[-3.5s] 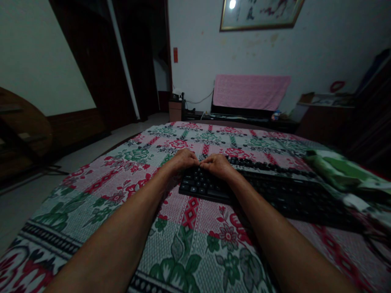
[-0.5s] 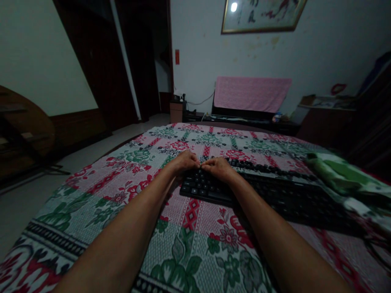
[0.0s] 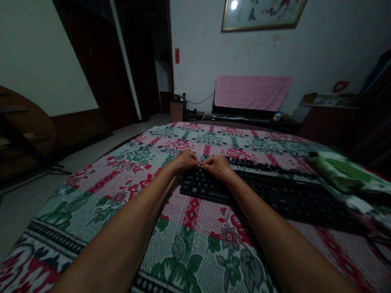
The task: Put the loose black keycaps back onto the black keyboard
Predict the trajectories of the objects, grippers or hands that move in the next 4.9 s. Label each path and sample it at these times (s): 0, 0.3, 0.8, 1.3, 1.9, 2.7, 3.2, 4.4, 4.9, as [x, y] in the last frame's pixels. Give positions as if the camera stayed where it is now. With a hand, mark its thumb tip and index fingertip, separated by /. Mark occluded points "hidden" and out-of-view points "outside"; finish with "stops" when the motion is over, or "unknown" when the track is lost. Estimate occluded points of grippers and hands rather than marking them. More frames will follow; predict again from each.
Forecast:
left hand: [198, 166]/[199, 165] [199, 166]/[199, 165] [199, 165]/[199, 166] [199, 166]/[199, 165] [196, 162]/[194, 168] [194, 171]/[198, 169] [194, 169]/[199, 164] [201, 170]/[206, 161] [202, 170]/[211, 160]

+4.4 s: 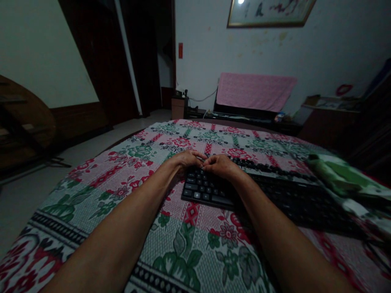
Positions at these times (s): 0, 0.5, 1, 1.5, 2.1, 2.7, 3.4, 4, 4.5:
left hand: [203, 168]/[208, 159] [204, 168]/[212, 159] [200, 165]/[205, 158] [201, 165]/[202, 160] [204, 166]/[205, 166] stops

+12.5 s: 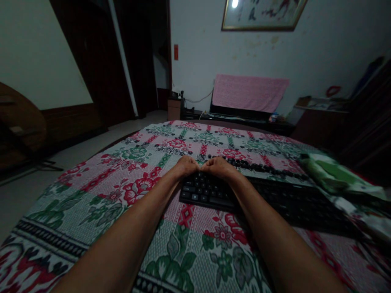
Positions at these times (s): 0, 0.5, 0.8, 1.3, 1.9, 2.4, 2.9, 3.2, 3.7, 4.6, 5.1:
black keycap: [200, 169] [223, 170] [224, 171] [228, 162] [225, 159] [225, 159] hidden hidden hidden hidden hidden
left hand: [198, 169]/[199, 171] [196, 170]/[201, 168] [192, 168]/[198, 166] [195, 166]/[202, 166] [195, 165]/[202, 166] [195, 166]/[202, 166] [199, 165]/[205, 164] [206, 168]/[210, 167] [217, 174]/[214, 175] stops
right hand: [203, 170]/[205, 173] [224, 171]/[221, 173] [227, 171]/[225, 176] [232, 164]/[227, 163] [227, 162]/[227, 161] [228, 162]/[228, 162] [224, 178]/[221, 178] stops

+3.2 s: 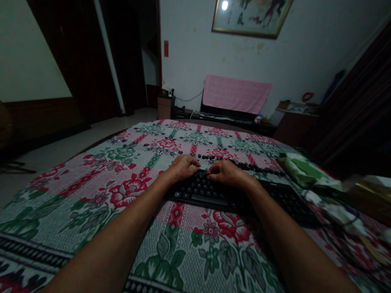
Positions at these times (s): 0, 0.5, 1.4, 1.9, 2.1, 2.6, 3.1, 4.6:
black keycap: hidden [207, 175] [206, 174] [207, 175] [207, 175] [207, 174] [207, 173] [221, 161]
left hand: [196, 168]/[200, 167] [206, 174]/[203, 174] [206, 174]/[204, 176] [206, 174]/[204, 175] [206, 174]/[204, 176] [206, 175]/[204, 175] [204, 174]/[205, 175] [206, 173]/[208, 171]
right hand: [211, 178]/[209, 179] [211, 178]/[208, 177] [210, 178]/[209, 177] [211, 178]/[210, 178] [210, 177]/[210, 179] [209, 176]/[210, 178] [210, 177]/[209, 178] [224, 162]/[222, 159]

